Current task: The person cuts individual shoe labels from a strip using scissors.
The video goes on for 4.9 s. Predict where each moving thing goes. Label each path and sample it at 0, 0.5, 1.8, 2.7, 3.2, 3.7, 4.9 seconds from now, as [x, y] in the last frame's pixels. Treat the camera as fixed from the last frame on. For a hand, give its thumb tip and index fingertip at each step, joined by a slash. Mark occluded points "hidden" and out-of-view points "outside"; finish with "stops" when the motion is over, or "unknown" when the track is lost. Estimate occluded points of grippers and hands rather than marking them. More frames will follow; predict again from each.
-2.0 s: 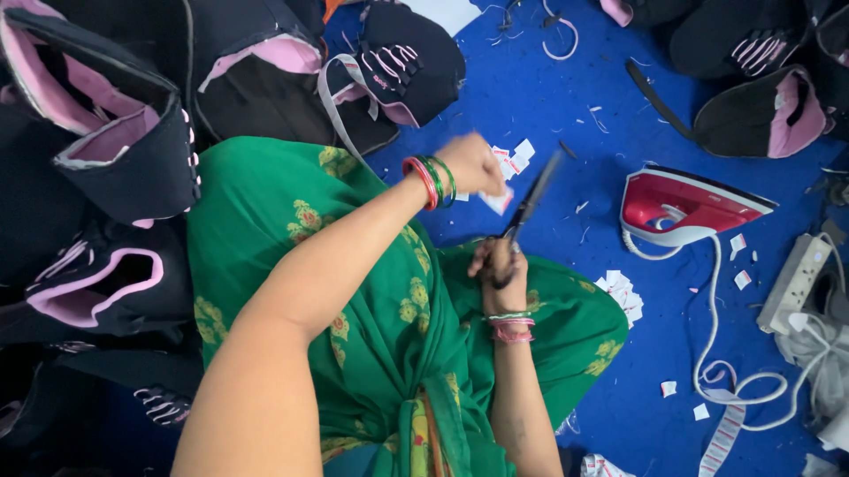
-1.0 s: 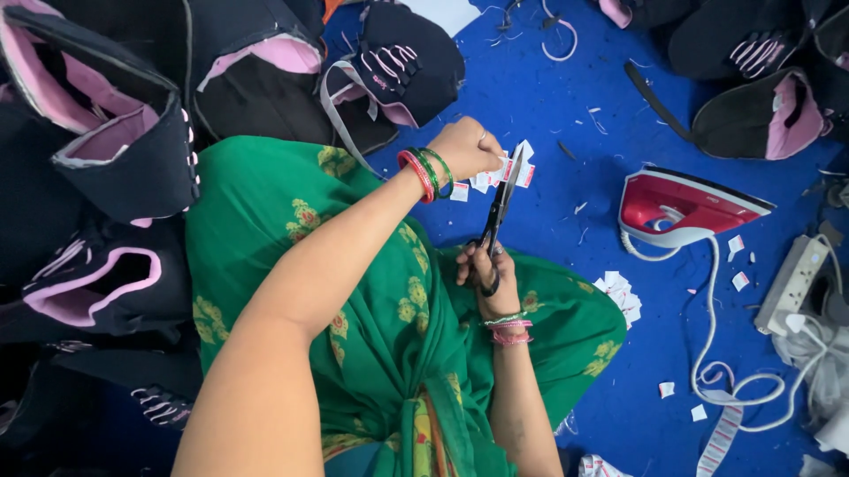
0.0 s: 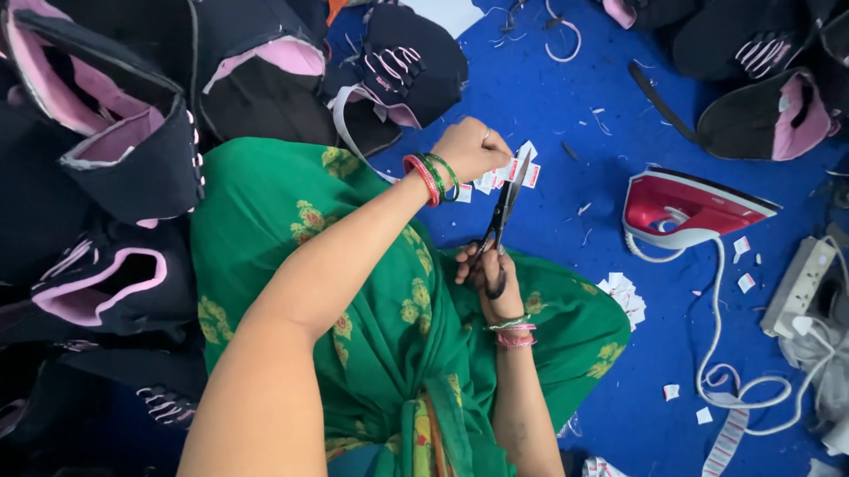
black-handled scissors: [504, 215] [539, 220] [556, 226] [502, 219] [533, 219] [500, 213] [507, 229]
short white label strip: [363, 159] [390, 179] [394, 193] [370, 169] [373, 168] stops
left hand: [505, 157]/[509, 157] [504, 207]/[503, 202] [498, 225]/[495, 222] [497, 166]/[497, 161] [500, 159]/[498, 155] [497, 160]/[501, 157] [505, 170]/[505, 167]
right hand: [494, 249]/[473, 251] [507, 241]/[502, 246] [518, 238]/[517, 243] [483, 246]/[476, 254] [537, 243]/[501, 242] [481, 246]/[472, 253] [511, 259]/[484, 255]

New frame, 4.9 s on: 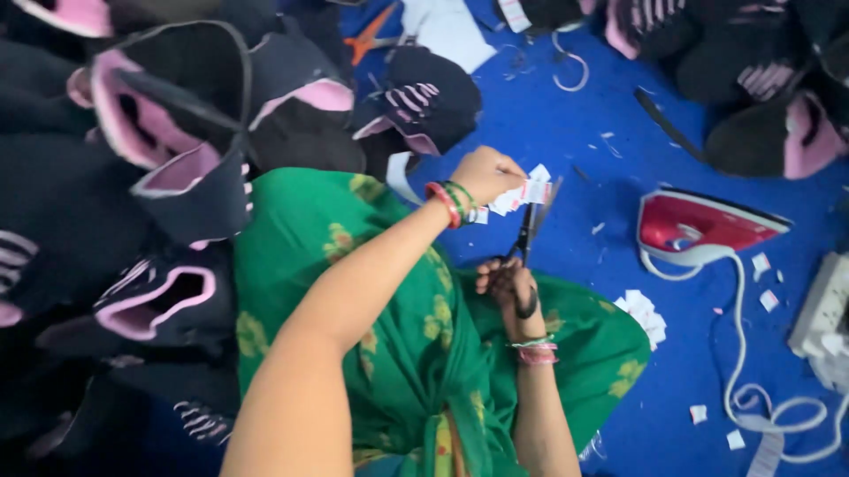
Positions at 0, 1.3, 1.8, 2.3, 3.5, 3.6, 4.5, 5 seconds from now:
black-handled scissors: [528, 238] [533, 235] [519, 235] [555, 233] [518, 236] [513, 234] [569, 241] [516, 229]
short white label strip: [403, 186] [410, 178] [408, 180] [401, 196] [522, 184] [524, 186] [520, 244] [527, 190]
left hand: [524, 182]/[524, 179] [517, 175]/[521, 171] [517, 185]/[518, 182] [517, 181]/[518, 171] [518, 176]/[520, 172] [519, 178]/[520, 175] [512, 238]/[511, 237] [517, 179]/[518, 177]
right hand: [533, 267]/[506, 265] [548, 263]/[511, 267] [498, 266]/[490, 273] [557, 257]/[527, 257] [527, 259]/[495, 262] [508, 263]/[483, 265] [529, 256]/[522, 258] [512, 264]/[484, 265]

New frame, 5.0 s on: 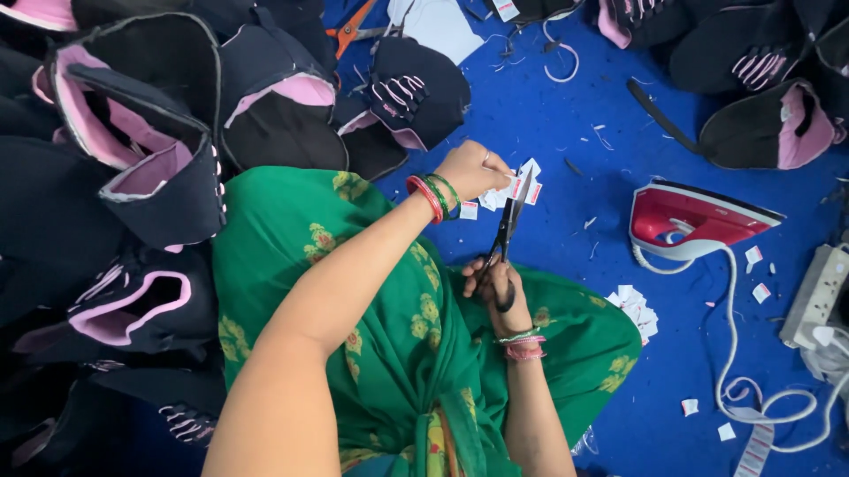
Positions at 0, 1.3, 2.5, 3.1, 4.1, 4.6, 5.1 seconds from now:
black-handled scissors: [508, 228] [509, 230] [519, 233] [506, 232] [524, 232] [504, 234] [541, 232]
short white label strip: [517, 188] [514, 184] [504, 211] [508, 180] [511, 167] [508, 180] [509, 187]
left hand: [507, 177]/[508, 175] [510, 182]/[508, 178] [509, 200]/[508, 198] [507, 176]/[504, 173] [505, 173]/[508, 166] [506, 178]/[505, 176] [511, 192]/[511, 190]
right hand: [505, 263]/[478, 265] [490, 264]/[481, 268] [494, 260]/[488, 267] [512, 261]/[482, 264] [535, 261]/[501, 260] [487, 265]/[480, 272] [539, 256]/[514, 257]

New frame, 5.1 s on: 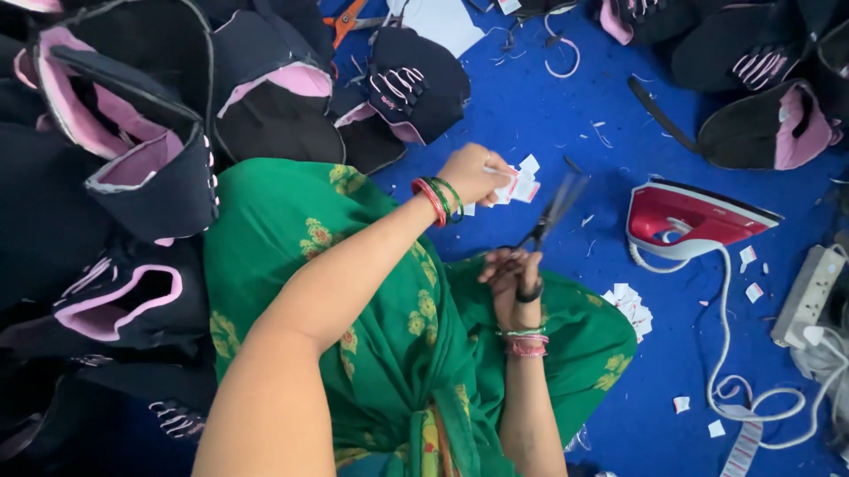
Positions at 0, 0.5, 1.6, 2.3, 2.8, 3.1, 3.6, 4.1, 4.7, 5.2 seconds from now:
black-handled scissors: [541, 231] [504, 229] [515, 232] [730, 409] [656, 473] outside outside stops
pile of cut labels: [504, 188] [504, 188] [504, 188] [501, 195] [505, 230] [525, 238] stops
left hand: [512, 188]/[513, 186] [511, 178]/[510, 175] [502, 166]/[509, 163] [536, 206]/[546, 183] [493, 226]/[506, 223] [492, 191]/[507, 191] [531, 208]/[541, 209] [599, 259]/[618, 259] [705, 471]/[710, 454] outside
right hand: [538, 254]/[513, 255] [486, 261]/[477, 266] [494, 255]/[482, 262] [657, 390]/[657, 394] [620, 467]/outside [645, 471]/outside outside outside [661, 466]/[639, 381] outside/[401, 432]

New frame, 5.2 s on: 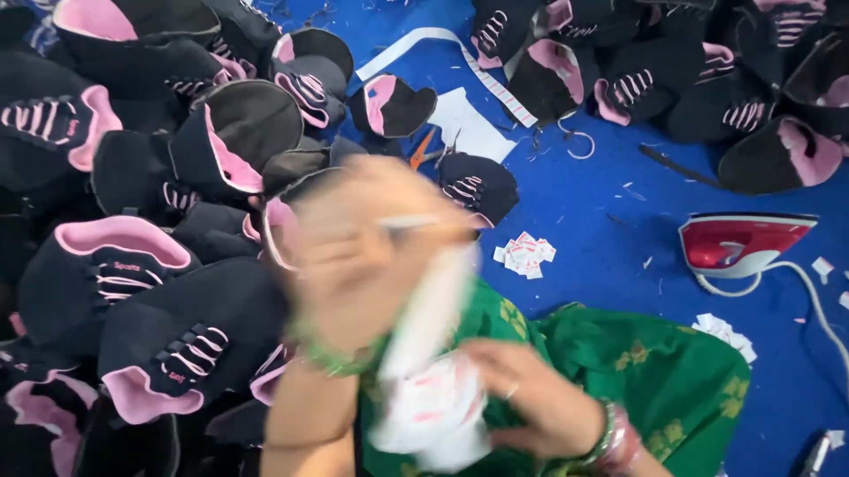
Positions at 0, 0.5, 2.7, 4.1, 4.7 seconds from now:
black-handled scissors: [817, 458] [817, 458] [817, 458] [762, 452] [719, 309]
long white label strip: [430, 391] [496, 347] [556, 370] [423, 201] [496, 295]
left hand: [456, 253]/[455, 239] [520, 352]/[527, 278] [273, 306]/[286, 261] [455, 132]/[450, 121] [533, 211]/[529, 209]
right hand: [494, 441]/[470, 355] [540, 370]/[529, 341] outside [719, 468]/outside [680, 332]/[670, 332]

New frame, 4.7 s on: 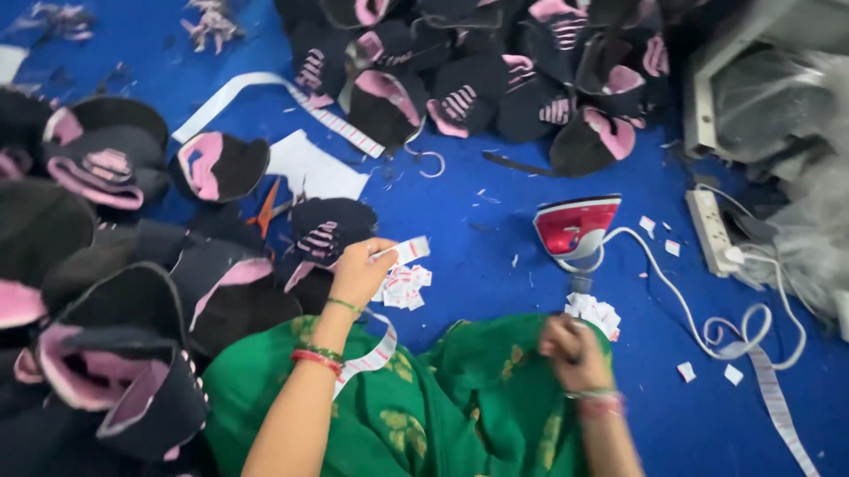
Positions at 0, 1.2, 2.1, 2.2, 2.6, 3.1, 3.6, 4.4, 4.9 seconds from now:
black-handled scissors: [578, 302] [433, 303] [432, 302] [429, 300] [441, 295] [437, 296] [430, 309] [432, 296] [448, 289]
long white label strip: [371, 358] outside outside outside outside [26, 216] [247, 422] [252, 438] [252, 438]
left hand: [396, 254]/[395, 251] [408, 264]/[408, 262] [408, 264]/[407, 262] [408, 265]/[407, 261] [416, 280]/[413, 276] [103, 90]/[106, 93] [387, 244]/[388, 240] [406, 260]/[403, 258] [400, 255]/[400, 252]
right hand: [561, 325]/[553, 328] [426, 334]/[431, 343] [434, 329]/[426, 340] [431, 331]/[426, 341] [435, 323]/[431, 335] [436, 318]/[427, 329] [438, 327]/[420, 343] [430, 329]/[433, 339] [455, 301]/[437, 318]

